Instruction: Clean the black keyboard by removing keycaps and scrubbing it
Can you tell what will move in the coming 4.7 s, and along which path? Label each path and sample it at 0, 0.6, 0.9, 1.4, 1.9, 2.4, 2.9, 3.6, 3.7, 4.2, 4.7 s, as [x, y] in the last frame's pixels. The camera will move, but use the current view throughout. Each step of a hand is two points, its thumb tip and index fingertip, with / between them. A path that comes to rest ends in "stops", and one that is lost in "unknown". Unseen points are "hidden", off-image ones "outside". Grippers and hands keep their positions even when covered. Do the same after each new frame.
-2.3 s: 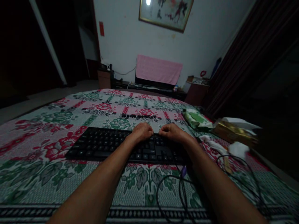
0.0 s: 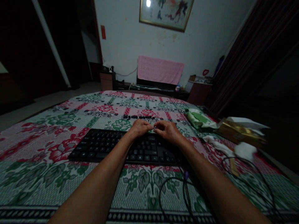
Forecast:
black keycap: [154, 128] [159, 131] [158, 134] stops
left hand: [152, 127]/[151, 130] [152, 130]/[152, 133] [152, 131]/[152, 133] [155, 134]/[154, 136] stops
right hand: [156, 130]/[153, 127] [162, 133]/[158, 132] [161, 137]/[158, 136] stops

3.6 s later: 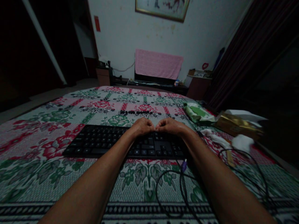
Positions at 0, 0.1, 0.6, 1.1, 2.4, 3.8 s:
left hand: [155, 129]/[153, 130] [155, 129]/[153, 130] [155, 129]/[153, 130] [155, 130]/[153, 131] [149, 128]/[147, 131] [149, 128]/[148, 131]

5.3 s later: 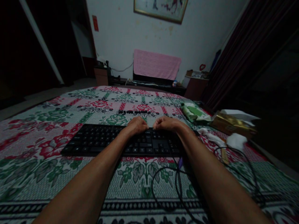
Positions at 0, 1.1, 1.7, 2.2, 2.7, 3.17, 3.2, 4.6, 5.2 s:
black keycap: [149, 112] [148, 112] [148, 117] [147, 122] [148, 126] stops
left hand: [147, 128]/[146, 130] [139, 124]/[140, 128] [149, 118]/[148, 119] [148, 120]/[148, 122] [144, 123]/[145, 124] [146, 126]/[146, 128] [146, 126]/[147, 128] [145, 127]/[145, 129] [148, 128]/[146, 129]
right hand: [155, 130]/[155, 130] [150, 112]/[148, 112] [147, 120]/[148, 118] [149, 123]/[147, 122] [150, 127]/[150, 127] [150, 129]/[150, 129] stops

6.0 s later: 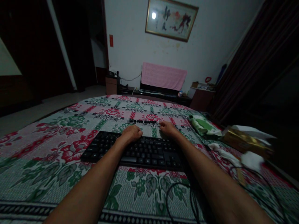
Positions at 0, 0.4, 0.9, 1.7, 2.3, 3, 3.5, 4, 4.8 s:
black keycap: [157, 123] [155, 122] [157, 123] [156, 133] [157, 134] [160, 138] [158, 139] stops
left hand: [141, 133]/[140, 137] [142, 132]/[140, 136] [142, 132]/[140, 137] [152, 133]/[153, 133] [154, 132]/[152, 136] [155, 137]/[155, 136] [154, 137]/[154, 137] [151, 137]/[152, 139] [152, 137]/[151, 139]
right hand: [161, 128]/[158, 125] [156, 125]/[154, 120] [158, 126]/[156, 125] [157, 134]/[154, 132] [157, 134]/[155, 132] [158, 135]/[158, 136] [157, 139]/[156, 139] stops

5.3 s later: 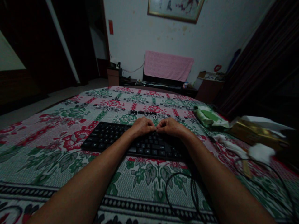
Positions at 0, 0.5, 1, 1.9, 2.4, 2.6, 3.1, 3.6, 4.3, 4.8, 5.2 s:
black keyboard: [143, 141] [143, 141] [143, 141] [143, 141] [143, 140] [145, 141] [148, 141] [153, 139] [156, 140] [154, 140] [149, 140]
left hand: [156, 128]/[153, 130] [155, 128]/[152, 130] [152, 127]/[152, 129] [133, 127]/[135, 128] [133, 128]/[134, 125] [132, 126]/[134, 122] [113, 124]/[112, 121] [118, 121]/[118, 121] [138, 127]/[139, 127] [139, 126]/[142, 124] [138, 126]/[142, 125]
right hand: [159, 131]/[157, 131] [158, 130]/[158, 131] [157, 129]/[159, 131] [165, 130]/[164, 133] [177, 128]/[172, 128] [185, 132]/[180, 130] [186, 135]/[183, 132] [190, 133]/[187, 128] [191, 136]/[186, 133] [190, 136]/[185, 135] [169, 122]/[166, 120]

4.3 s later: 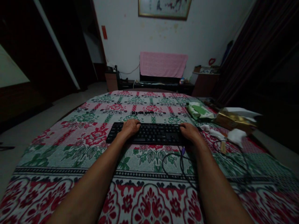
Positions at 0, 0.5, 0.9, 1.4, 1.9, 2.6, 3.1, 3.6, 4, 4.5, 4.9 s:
black keycap: [153, 112] [153, 112] [153, 112] [153, 113] [155, 114] [150, 122] [150, 123] [156, 120] [156, 123] stops
left hand: [140, 125]/[140, 125] [140, 124]/[142, 122] [139, 124]/[142, 123] [140, 124]/[143, 123] [140, 124]/[143, 123] [149, 122]/[149, 125] [149, 122]/[149, 125] [144, 121]/[146, 120] [144, 122]/[147, 121] [148, 125]/[153, 123] [149, 126]/[154, 124]
right hand: [182, 128]/[178, 126] [181, 128]/[178, 128] [164, 119]/[162, 117] [155, 114]/[153, 110] [156, 116]/[154, 115] [153, 125]/[149, 122] [151, 124]/[149, 123] [158, 121]/[157, 120] [156, 125]/[155, 124] stops

